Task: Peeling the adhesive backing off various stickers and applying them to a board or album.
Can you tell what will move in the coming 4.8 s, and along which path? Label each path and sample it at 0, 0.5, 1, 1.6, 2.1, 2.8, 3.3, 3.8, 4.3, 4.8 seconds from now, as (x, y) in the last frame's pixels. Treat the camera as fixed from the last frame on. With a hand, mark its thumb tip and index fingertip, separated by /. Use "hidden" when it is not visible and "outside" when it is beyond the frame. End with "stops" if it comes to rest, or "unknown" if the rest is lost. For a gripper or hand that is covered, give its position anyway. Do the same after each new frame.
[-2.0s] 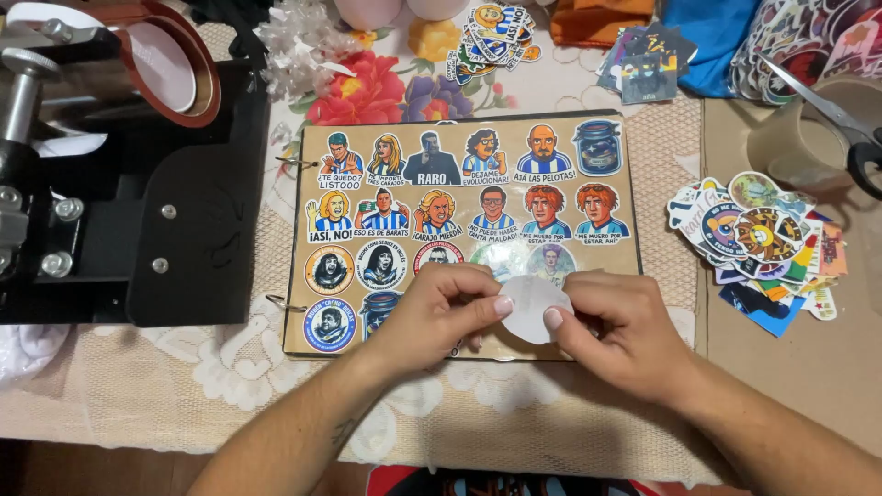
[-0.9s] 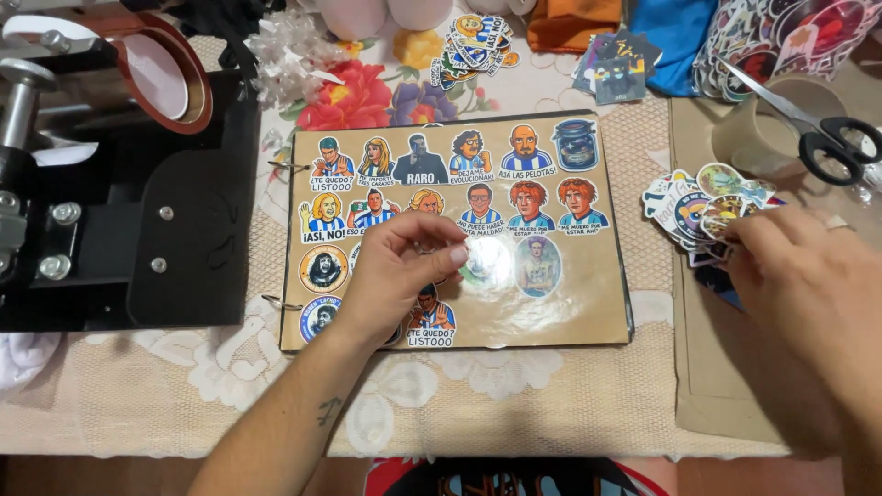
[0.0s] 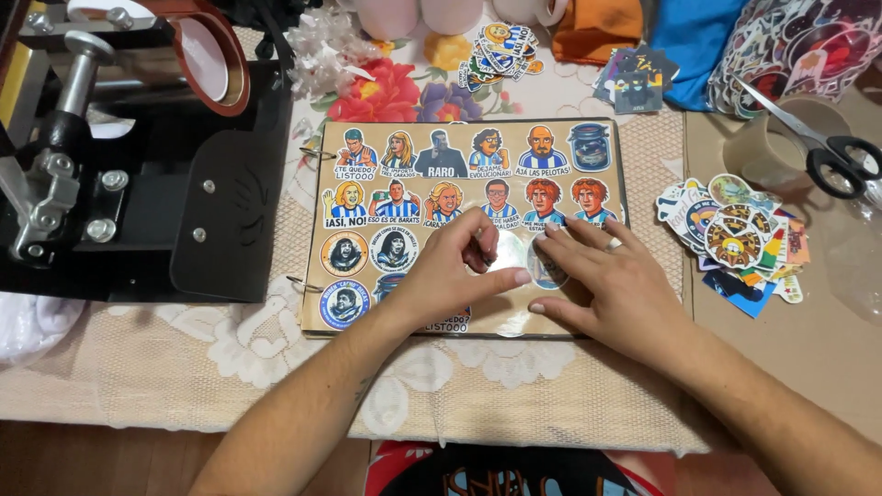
round pale blue-green portrait sticker: (547, 266) (547, 266) (549, 263) (575, 244) (519, 264) (532, 274) (536, 268) (745, 218) (764, 246) (764, 246)
left hand: (526, 276)/(487, 254) (531, 335)/(514, 281) (527, 333)/(511, 273) (539, 309)/(498, 261) (529, 281)/(485, 252) (521, 269)/(490, 248) (522, 271)/(487, 248) (467, 214)/(474, 211) (405, 178)/(416, 191) (408, 171)/(420, 203)
right hand: (536, 310)/(537, 243) (533, 308)/(542, 253) (544, 288)/(548, 272) (621, 221)/(604, 235) (540, 259)/(530, 268) (562, 257)/(547, 274) (557, 256)/(550, 267) (770, 252)/(758, 216) (460, 327)/(460, 279) (451, 299)/(451, 295)

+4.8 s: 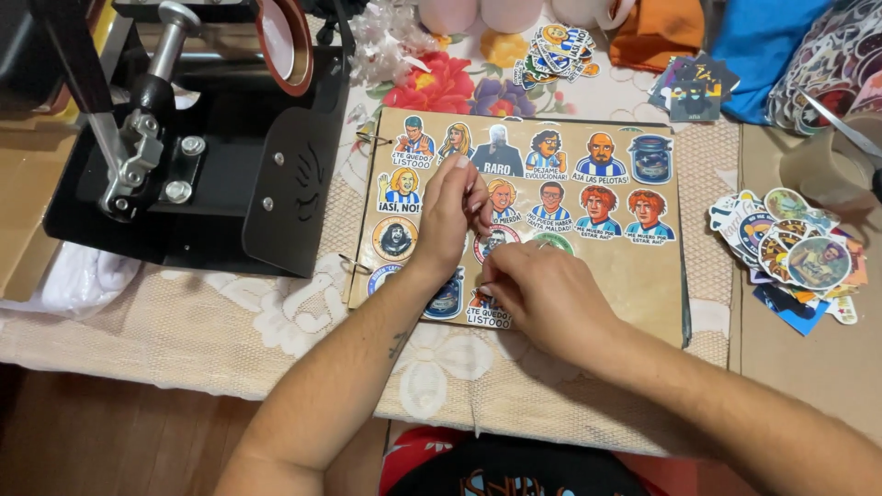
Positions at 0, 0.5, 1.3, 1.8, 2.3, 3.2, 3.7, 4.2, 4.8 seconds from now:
"¿Te quedó? Listooo" cartoon sticker: (488, 306) (490, 336) (577, 262) (569, 263) (592, 269) (596, 265) (590, 268) (600, 79) (584, 57)
left hand: (465, 158)/(473, 191) (469, 160)/(479, 203) (576, 296)/(556, 277) (588, 294)/(567, 271) (574, 262)/(579, 270) (577, 287)/(565, 285) (571, 253)/(554, 292) (504, 186)/(506, 172) (570, 271)/(518, 262)
right hand: (493, 289)/(493, 285) (505, 359)/(498, 353) (604, 303)/(600, 301) (586, 281)/(570, 279) (599, 286)/(593, 296) (607, 274)/(597, 288) (588, 277)/(579, 285) (614, 92)/(614, 99) (565, 233)/(556, 230)

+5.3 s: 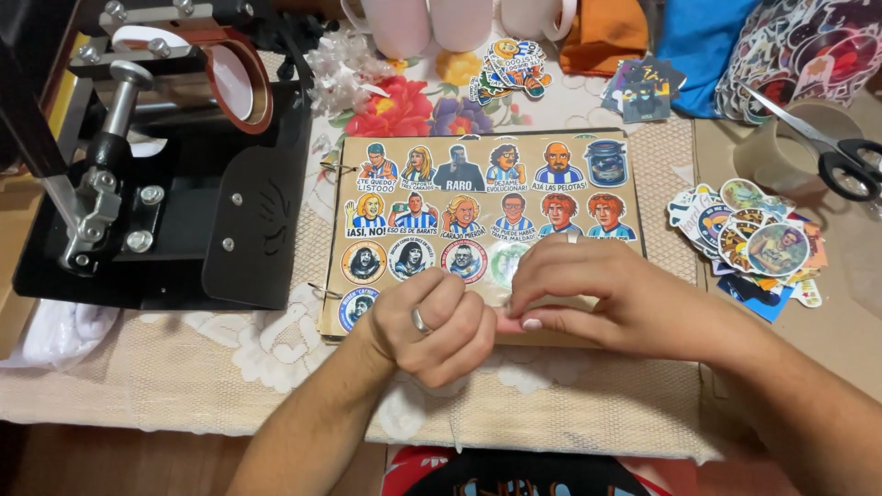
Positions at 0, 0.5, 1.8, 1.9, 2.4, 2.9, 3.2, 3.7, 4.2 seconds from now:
left hand: (524, 322)/(484, 311) (506, 319)/(484, 305) (521, 324)/(489, 284) (529, 331)/(492, 281) (483, 239)/(492, 193) (486, 239)/(491, 226) (481, 235)/(489, 223) stops
right hand: (527, 324)/(512, 320) (529, 338)/(528, 340) (526, 322)/(538, 317) (526, 321)/(552, 314) (544, 254)/(539, 254) (523, 260)/(498, 232) (525, 250)/(490, 243) (515, 255)/(488, 240) (520, 245)/(490, 233)

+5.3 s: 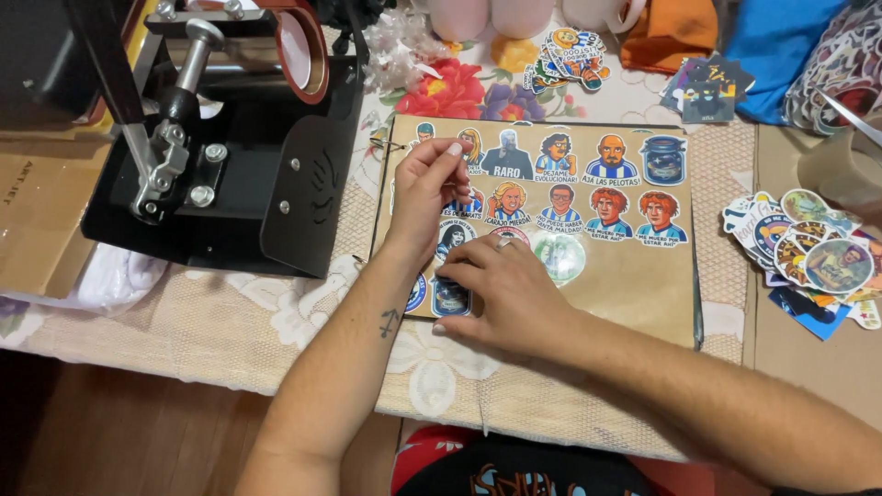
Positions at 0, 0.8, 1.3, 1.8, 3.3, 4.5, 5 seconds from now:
dark blue jar sticker: (451, 295) (453, 304) (571, 296) (578, 258) (570, 258) (593, 257) (805, 215)
left hand: (457, 146)/(470, 145) (456, 145)/(468, 143) (508, 193)/(532, 195) (561, 241)/(557, 256) (582, 272)/(566, 275) (562, 262)/(562, 277) (463, 235)/(467, 228)
right hand: (437, 325)/(438, 272) (459, 288)/(458, 286) (597, 300)/(585, 307) (612, 253)/(598, 255) (600, 264)/(588, 272) (619, 250)/(604, 268) (802, 220)/(787, 212)

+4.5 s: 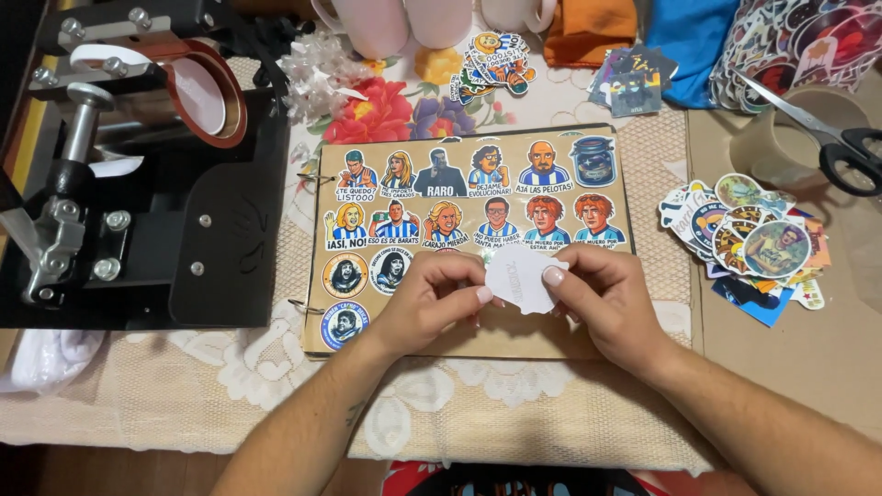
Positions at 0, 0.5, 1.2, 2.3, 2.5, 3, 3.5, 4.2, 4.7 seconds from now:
dark blue jar sticker: (522, 280) (732, 207) (726, 230) stops
round blue-rimmed portrait sticker: (345, 325) (345, 325) (345, 325) (334, 318) (329, 320) (397, 318) (479, 263) (487, 279) (487, 275)
left hand: (491, 290)/(494, 305) (378, 280)/(384, 270) (359, 343)/(326, 339) (340, 330)/(335, 338) (327, 328)/(331, 332) (376, 310)/(387, 320) (485, 270)/(473, 265) (469, 271)/(489, 281) (475, 274)/(482, 261)
right hand: (549, 269)/(538, 288) (731, 213)/(716, 207) (405, 353)/(406, 341) (393, 366)/(375, 350) (395, 364)/(377, 350) (433, 290)/(421, 294) (499, 270)/(491, 279) (510, 272)/(504, 291) (511, 272)/(505, 287)

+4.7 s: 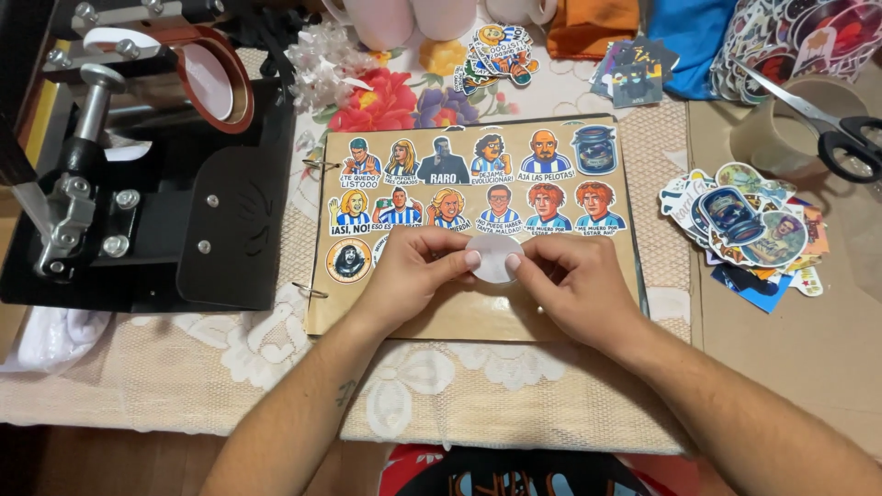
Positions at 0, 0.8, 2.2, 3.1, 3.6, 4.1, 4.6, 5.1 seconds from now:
round blue-rimmed portrait sticker: (493, 258) (496, 257) (494, 257) (488, 259) (485, 259) (484, 269) (534, 220) (731, 234)
left hand: (481, 257)/(488, 245) (491, 261)/(473, 277) (504, 286)/(482, 261) (493, 258)/(476, 278) (499, 283)/(480, 272) (489, 270)/(478, 277) (430, 210)/(449, 211) (403, 202)/(413, 180)
right hand: (518, 254)/(511, 270) (507, 254)/(496, 250) (510, 259)/(498, 248) (497, 279)/(495, 274) (506, 273)/(508, 292) (502, 276)/(523, 300) (554, 238)/(565, 252) (767, 268)/(744, 220)

